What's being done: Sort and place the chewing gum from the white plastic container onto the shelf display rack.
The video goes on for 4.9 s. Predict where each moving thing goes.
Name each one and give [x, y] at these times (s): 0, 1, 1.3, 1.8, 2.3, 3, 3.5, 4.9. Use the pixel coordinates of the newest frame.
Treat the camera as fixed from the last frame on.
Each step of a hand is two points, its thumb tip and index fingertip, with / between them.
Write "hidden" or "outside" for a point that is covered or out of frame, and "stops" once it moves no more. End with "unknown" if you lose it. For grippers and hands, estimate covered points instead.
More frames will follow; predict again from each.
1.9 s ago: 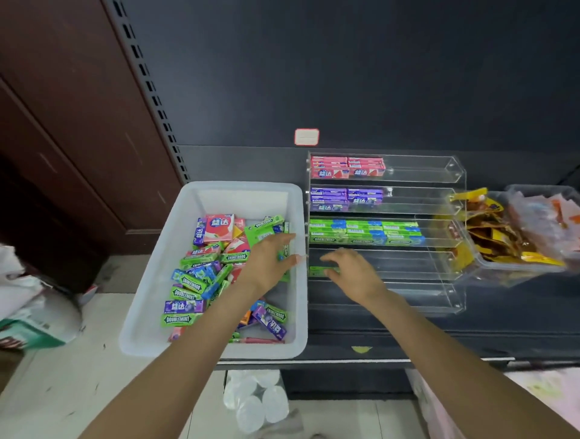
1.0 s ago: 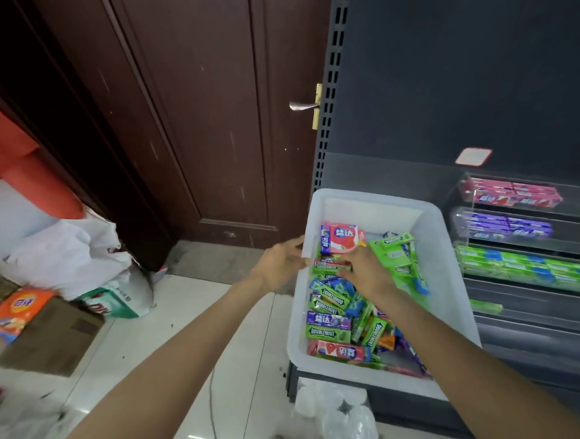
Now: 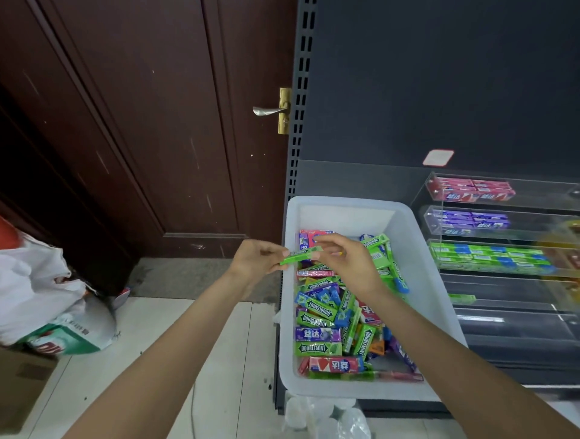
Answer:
green Doublemint gum pack: [300, 256] [392, 229] [465, 209] [483, 183] [484, 179] [484, 185] [501, 223] [453, 293]
pink Extra gum pack: [314, 273] [436, 240] [517, 220] [520, 191] [508, 188] [496, 198] stops
left hand: [287, 253]/[288, 253] [384, 231]/[386, 226] [459, 213]/[460, 207] [482, 186]/[483, 182] [483, 181]/[480, 177] [481, 186]/[478, 182] [497, 219]/[493, 211] [443, 280]/[434, 268]
right hand: [313, 253]/[312, 240] [438, 243]/[441, 235] [528, 222]/[527, 207] [534, 190]/[531, 179] [529, 187]/[522, 175] [518, 195]/[508, 188] [514, 228]/[512, 219] [467, 286]/[455, 277]

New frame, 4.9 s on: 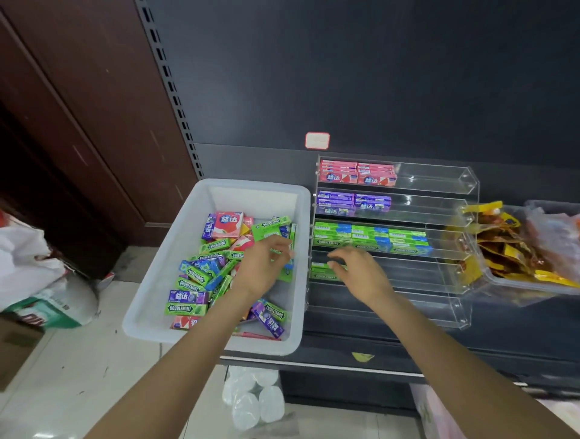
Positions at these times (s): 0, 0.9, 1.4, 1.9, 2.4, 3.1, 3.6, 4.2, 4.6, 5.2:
green Doublemint gum pack: [216, 245] [216, 245] [227, 217] [176, 218] [174, 220] [293, 221] [308, 237] [309, 238] [313, 239] [315, 242]
green Doublemint gum pack: hidden hidden [205, 237] [208, 244] [207, 231] [340, 238] [355, 257] [346, 263] [341, 266] [329, 262]
left hand: [290, 249]/[291, 240] [192, 224]/[183, 195] [214, 208]/[217, 203] [162, 210]/[161, 208] [158, 211]/[160, 209] [280, 213]/[283, 210] [297, 230]/[298, 228] [298, 228]/[300, 226] [301, 230]/[304, 226] [303, 234]/[306, 230]
right hand: [329, 259]/[327, 252] [267, 235]/[262, 222] [215, 219]/[219, 210] [219, 243]/[223, 234] [213, 226]/[214, 222] [340, 231]/[341, 227] [364, 262]/[352, 245] [359, 264]/[350, 254] [369, 267]/[352, 258] [355, 258]/[343, 250]

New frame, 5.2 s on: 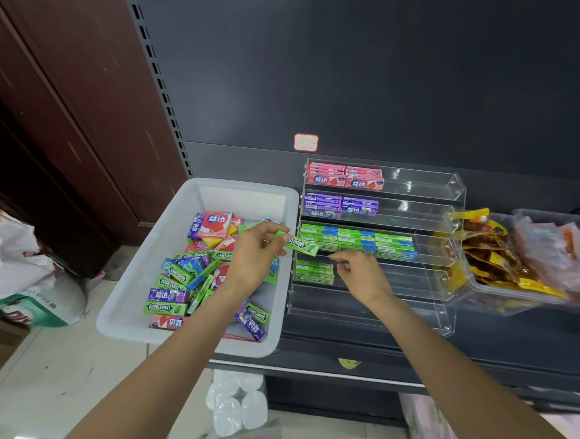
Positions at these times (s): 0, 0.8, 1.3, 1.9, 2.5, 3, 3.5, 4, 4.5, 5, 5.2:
green Doublemint gum pack: [299, 243] [361, 272] [333, 266] [316, 262] stops
purple Extra gum pack: [196, 226] [196, 226] [196, 226] [196, 226] [196, 226] [196, 226] [199, 227] [165, 220] [156, 224] [257, 175] [318, 172]
purple Extra gum pack: hidden hidden hidden hidden hidden hidden hidden [177, 256] [189, 253] [293, 195] [357, 198]
left hand: [287, 234]/[290, 231] [327, 293]/[334, 261] [325, 293]/[336, 260] [298, 275]/[306, 243] [225, 248]/[226, 231] [156, 227]/[159, 208] [155, 222]/[164, 206] [153, 218]/[161, 217] [145, 223]/[153, 222] [241, 180]/[251, 175] [303, 175]/[313, 169]
right hand: [340, 261]/[329, 253] [376, 274]/[370, 268] [351, 272]/[347, 263] [329, 280]/[329, 255] [273, 241]/[268, 234] [188, 228]/[197, 204] [200, 225]/[202, 218] [188, 226]/[190, 222] [203, 254]/[206, 248] [311, 203]/[312, 195] [372, 201]/[370, 191]

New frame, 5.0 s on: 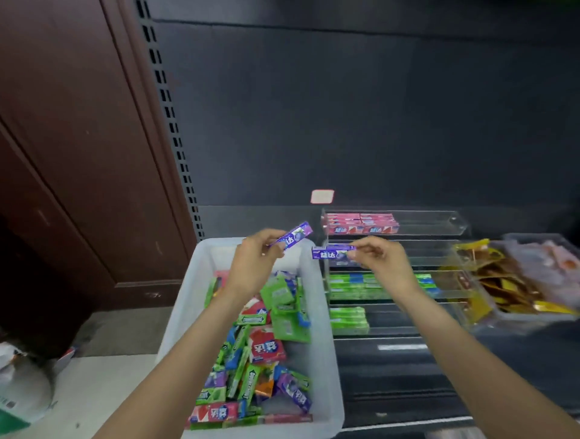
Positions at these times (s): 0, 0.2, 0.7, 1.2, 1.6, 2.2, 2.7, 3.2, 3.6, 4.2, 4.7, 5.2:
purple Extra gum pack: [294, 236] [350, 227] [372, 230] [368, 232] [380, 235] [393, 254] [384, 259] stops
purple Extra gum pack: [333, 253] [389, 247] [387, 251] stops
purple Extra gum pack: [216, 379] [216, 379] [216, 379] [216, 379] [216, 379] [216, 379] [216, 379] [216, 379] [216, 379] [207, 367] [273, 305] [301, 304]
green and blue Doublemint gum pack: [212, 347] [212, 347] [212, 347] [212, 347] [212, 347] [212, 347] [212, 347] [212, 347] [212, 347] [212, 347] [245, 328] [251, 317]
left hand: [280, 243]/[289, 237] [338, 232]/[345, 224] [365, 235]/[367, 227] [363, 236]/[364, 229] [374, 238]/[374, 229] [367, 261]/[368, 242] [366, 264]/[368, 241] [298, 273]/[297, 253] [179, 336]/[176, 306] [182, 354]/[172, 318] [234, 335]/[233, 323] [235, 324]/[237, 319]
right hand: [349, 257]/[348, 249] [402, 248]/[399, 239] [400, 250]/[397, 245] [397, 249]/[400, 249] [405, 233]/[400, 227] [408, 254]/[401, 245] [399, 258]/[394, 250] [332, 271]/[322, 263] [233, 328]/[228, 313] [219, 363]/[222, 342] [278, 311]/[289, 313] [311, 309]/[320, 314]

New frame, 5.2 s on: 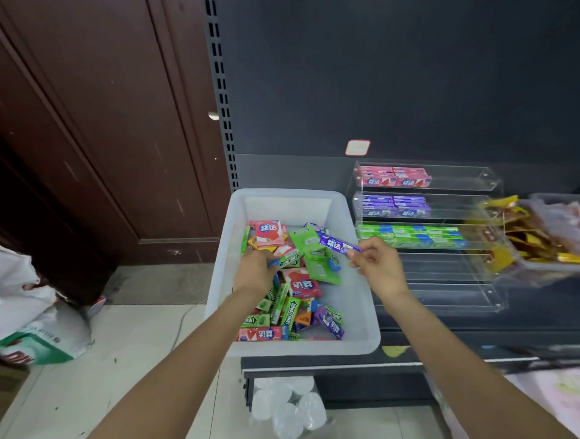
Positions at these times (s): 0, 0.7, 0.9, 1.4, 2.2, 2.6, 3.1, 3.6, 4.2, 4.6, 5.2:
purple Extra gum pack: [338, 244] [466, 234] [470, 235] [464, 239] [471, 206] [451, 207] [450, 207] [446, 212] stops
green and blue Doublemint gum pack: [285, 260] [414, 246] [420, 254] [414, 272] stops
left hand: [273, 263]/[273, 260] [410, 248]/[406, 240] [415, 254]/[413, 247] [407, 266]/[410, 261] [435, 228]/[432, 212] [422, 218]/[422, 199] [421, 217]/[420, 200] [421, 216]/[419, 200] [401, 217]/[398, 205] [248, 264]/[242, 247] [224, 280]/[223, 256]
right hand: [346, 250]/[357, 253] [478, 235]/[479, 233] [482, 236]/[483, 235] [478, 240]/[478, 237] [483, 209]/[483, 205] [465, 202]/[455, 200] [460, 201]/[450, 201] [447, 212]/[435, 204] [422, 215]/[408, 204] [299, 260]/[287, 250] [254, 277]/[258, 271]

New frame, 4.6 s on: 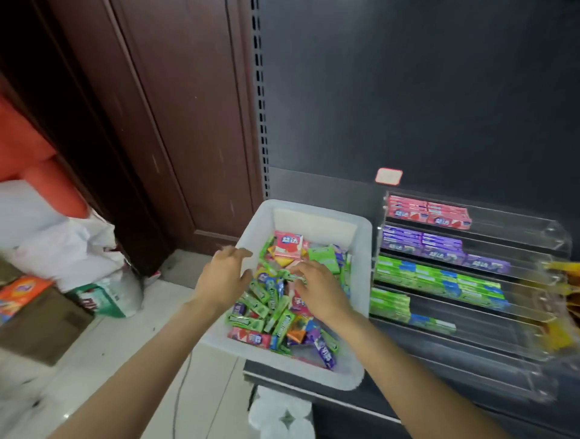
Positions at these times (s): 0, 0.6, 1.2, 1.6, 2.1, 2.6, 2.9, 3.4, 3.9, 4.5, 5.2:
green and blue Doublemint gum pack: hidden [253, 280] [298, 268] [315, 270] [421, 290] [459, 311] [436, 319] [426, 317] [433, 320] stops
green Doublemint gum pack: hidden hidden hidden [268, 294] [372, 281] [416, 297] [409, 301] [409, 294] [444, 302] [446, 311] [430, 313]
left hand: [248, 269]/[248, 253] [225, 278]/[232, 257] [256, 302]/[262, 292] [266, 291]/[268, 285] [369, 285]/[363, 281] [409, 300]/[409, 292] [402, 303]/[402, 297] [404, 297]/[401, 287] [435, 303]/[436, 297] [407, 323]/[416, 302] [413, 320]/[420, 293]
right hand: [296, 277]/[289, 265] [256, 283]/[262, 279] [298, 276]/[305, 271] [315, 279]/[319, 265] [410, 290]/[420, 269] [459, 312]/[457, 306] [451, 320]/[438, 315] [433, 316]/[419, 307] [448, 305]/[445, 287] [467, 317]/[462, 310] [439, 321]/[435, 304]

